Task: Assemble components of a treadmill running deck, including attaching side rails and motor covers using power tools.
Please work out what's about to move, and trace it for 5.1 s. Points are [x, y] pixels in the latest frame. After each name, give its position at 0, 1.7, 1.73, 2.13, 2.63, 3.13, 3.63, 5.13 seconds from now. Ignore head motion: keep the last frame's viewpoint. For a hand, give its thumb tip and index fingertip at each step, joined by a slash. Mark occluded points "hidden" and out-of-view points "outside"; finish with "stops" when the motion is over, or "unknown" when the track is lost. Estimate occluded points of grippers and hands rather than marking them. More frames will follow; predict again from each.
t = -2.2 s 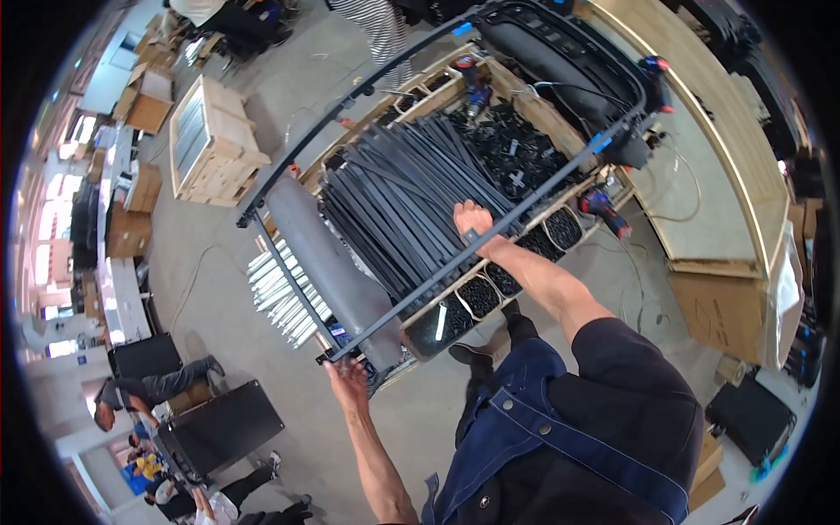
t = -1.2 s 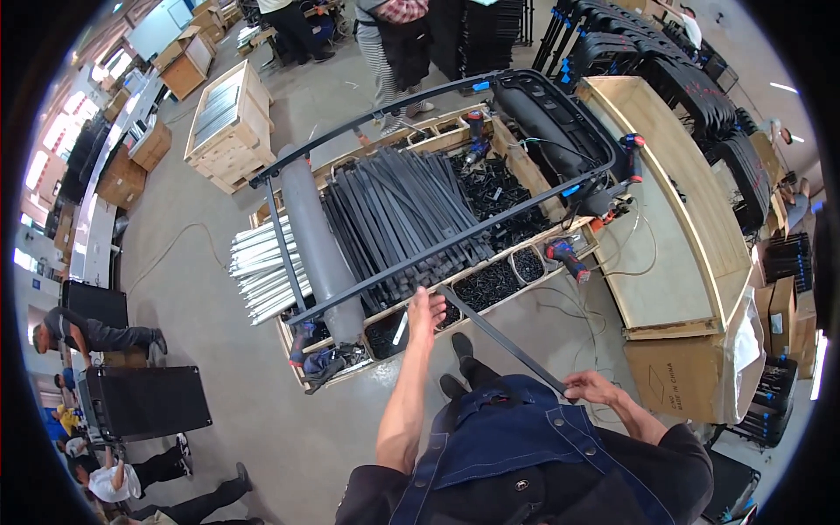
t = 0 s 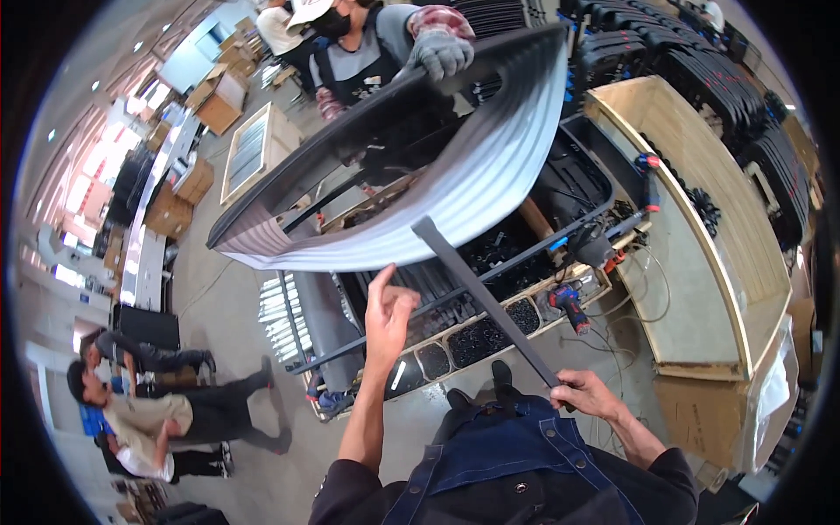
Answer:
long black strip: [488, 304] [377, 229] [379, 232] hidden hidden hidden hidden hidden
treadmill deck with black belt: [413, 151] [368, 210] [368, 214] [395, 242] [399, 247] [407, 241] [418, 237] [412, 244]
left hand: [407, 296]/[394, 271] [267, 285]/[280, 284] [271, 290]/[283, 290] [328, 338]/[335, 339] [333, 350]/[347, 352] [332, 365]/[343, 347] [335, 358]/[345, 344] [454, 402]/[452, 411]
right hand: [551, 391]/[548, 394] [559, 114]/[541, 129] [563, 115]/[551, 131] [569, 186]/[574, 198] [570, 230]/[574, 221] [582, 234]/[582, 227] [581, 230]/[589, 222] [631, 260]/[636, 257]

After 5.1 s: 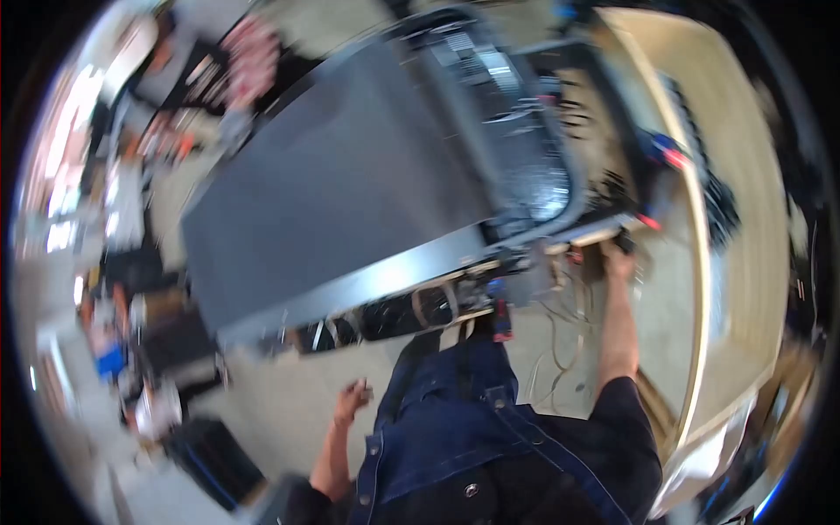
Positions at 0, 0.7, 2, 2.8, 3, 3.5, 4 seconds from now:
black pneumatic screwdriver: [625, 241] [684, 335] [241, 399] [206, 376] [200, 365] [205, 359] [212, 366]
left hand: [351, 390]/[354, 391] [308, 341]/[305, 344] [285, 382]/[290, 372] [278, 318]/[283, 314] [282, 323]/[301, 321] [260, 332]/[276, 325] [302, 340]/[300, 338]
right hand: [585, 236]/[594, 233] [702, 324]/[690, 305] [257, 369]/[255, 329] [234, 350]/[220, 320] [237, 349]/[216, 336] [242, 344]/[224, 330] [301, 349]/[303, 327]

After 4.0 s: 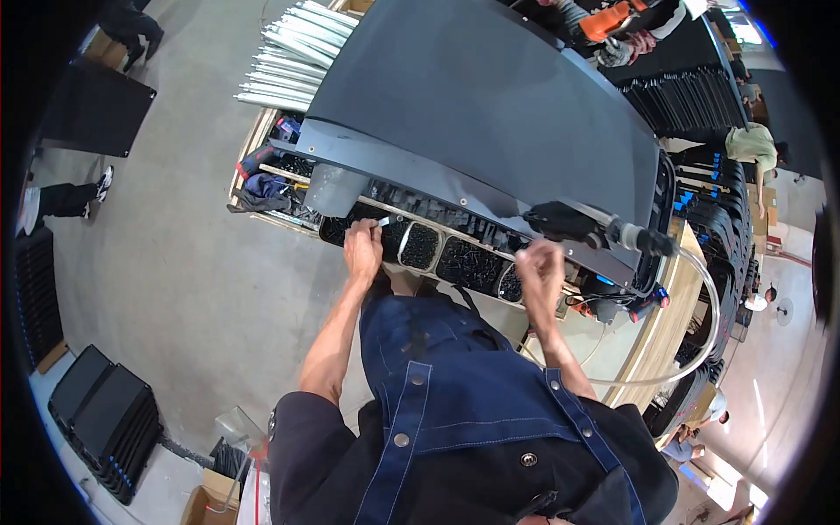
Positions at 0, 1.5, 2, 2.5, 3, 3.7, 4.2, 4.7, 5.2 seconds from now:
black pneumatic screwdriver: [584, 226] [584, 226] [584, 226] [595, 220] [592, 223] [592, 223] [589, 215] [624, 225] [612, 368]
small silver wrench: [382, 223] [470, 339] [461, 344] [465, 268] [474, 261] [486, 259] [420, 244] [364, 231] [364, 231]
left hand: [385, 227]/[379, 222] [504, 297]/[493, 287] [513, 301]/[499, 294] [489, 212]/[492, 218] [496, 213]/[497, 210] [502, 213]/[497, 203] [467, 223]/[467, 223] [379, 201]/[394, 191] [324, 173]/[352, 159]
right hand: [509, 257]/[522, 241] [523, 292]/[511, 285] [520, 302]/[511, 296] [537, 235]/[562, 172] [538, 222]/[556, 196] [549, 228]/[564, 205] [540, 209]/[566, 177] [596, 212]/[614, 189] [610, 352]/[609, 358]

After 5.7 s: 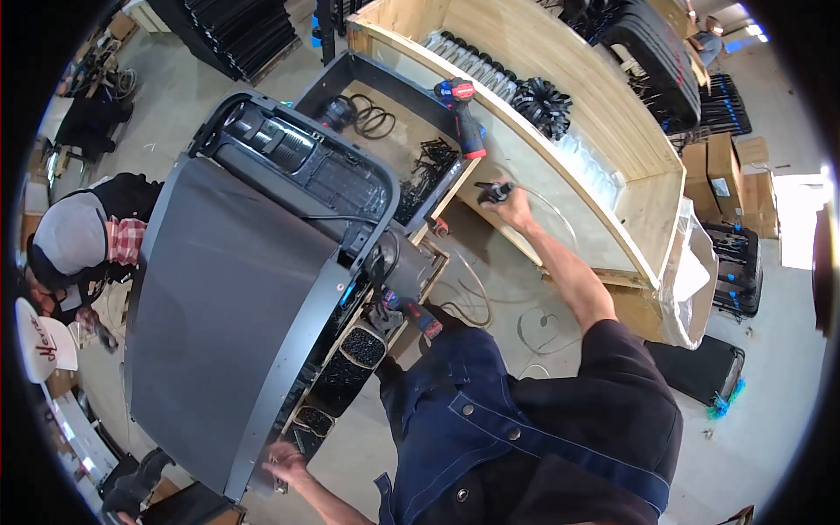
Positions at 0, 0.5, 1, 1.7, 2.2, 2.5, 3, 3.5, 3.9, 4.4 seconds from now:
black pneumatic screwdriver: [496, 193] [475, 187] stops
orange pneumatic screwdriver: [440, 227] [440, 227] [463, 221] [504, 218] [580, 260] [562, 337] [422, 399] [433, 331] [442, 288] [328, 296]
left hand: [257, 461]/[269, 449] [344, 405]/[351, 406] [352, 373]/[337, 376] [354, 376]/[345, 370] [332, 370]/[339, 360] [345, 377]/[345, 367] [352, 402]/[358, 388] [358, 383]/[373, 371] [361, 317]/[375, 307] [356, 287]/[375, 289]
right hand: [485, 205]/[492, 189] [476, 228]/[480, 228] [452, 230]/[453, 212] [504, 214]/[504, 207] [610, 238]/[579, 223] [566, 324]/[571, 278] [408, 401]/[395, 360] [419, 329]/[409, 289] [420, 291]/[421, 237] [315, 321]/[292, 296]

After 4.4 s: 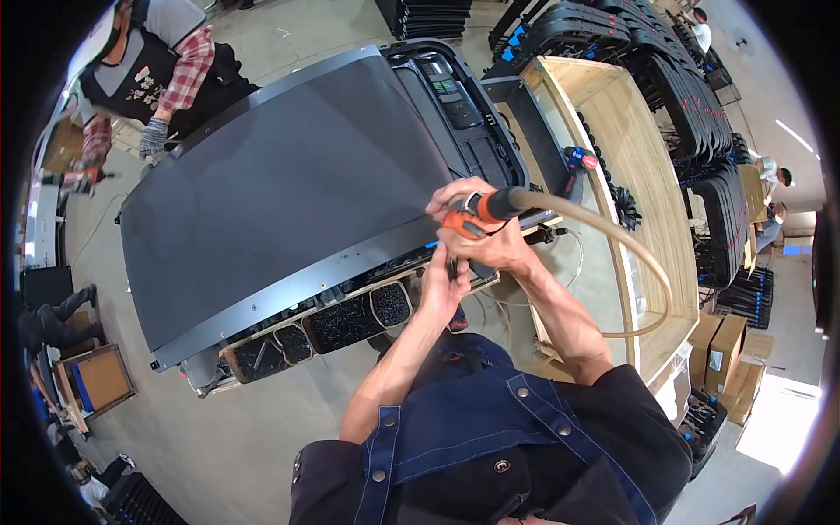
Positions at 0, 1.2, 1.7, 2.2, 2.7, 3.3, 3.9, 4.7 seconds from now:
orange pneumatic screwdriver: [475, 215] [514, 259] [395, 301] [324, 286] [332, 278] [339, 314] [277, 350] [203, 352]
left hand: [442, 243]/[457, 253] [384, 284]/[401, 285] [332, 279]/[351, 276] [335, 310]/[357, 312] [300, 325]/[324, 319] [283, 340]/[305, 330] [252, 344]/[271, 339] [237, 319]/[252, 320]
right hand: [445, 228]/[448, 195] [496, 265]/[504, 220] [347, 315]/[359, 272] [294, 301]/[280, 274] [296, 306]/[291, 265] [314, 328]/[312, 282] [254, 359]/[261, 316] [191, 354]/[178, 328]

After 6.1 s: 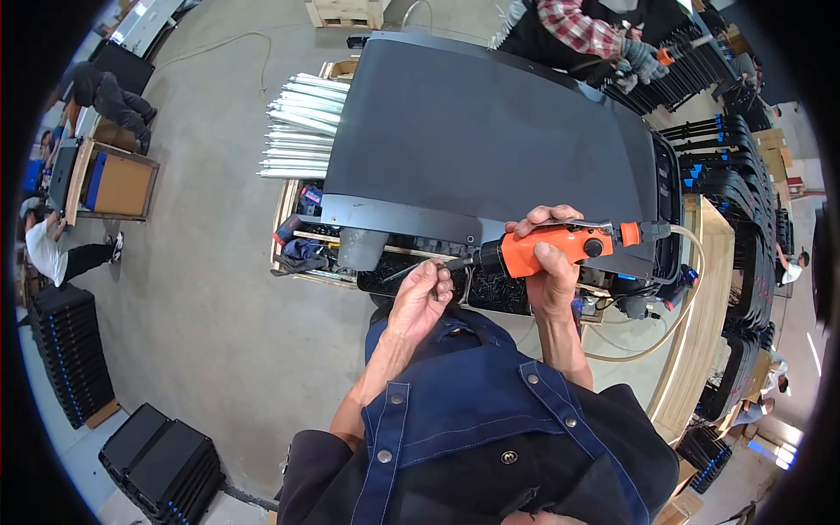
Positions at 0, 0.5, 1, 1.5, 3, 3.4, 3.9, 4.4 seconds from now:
orange pneumatic screwdriver: [554, 248] [371, 225] [279, 204] [281, 211] [620, 322] [622, 313] stops
steel roller with black pulley: hidden hidden hidden hidden hidden [695, 368] [634, 345] [673, 361]
left hand: [429, 264]/[440, 263] [358, 230]/[372, 231] [370, 245]/[381, 258] [373, 262]/[384, 279] [517, 307]/[515, 309] [623, 343]/[618, 343] [677, 345]/[678, 341] [675, 344]/[677, 340]
right hand: [541, 250]/[555, 211] [369, 233]/[390, 193] [299, 221]/[287, 195] [300, 222]/[287, 189] [601, 311]/[607, 309] [666, 365]/[662, 356] [616, 342]/[611, 344] [653, 365]/[648, 365]

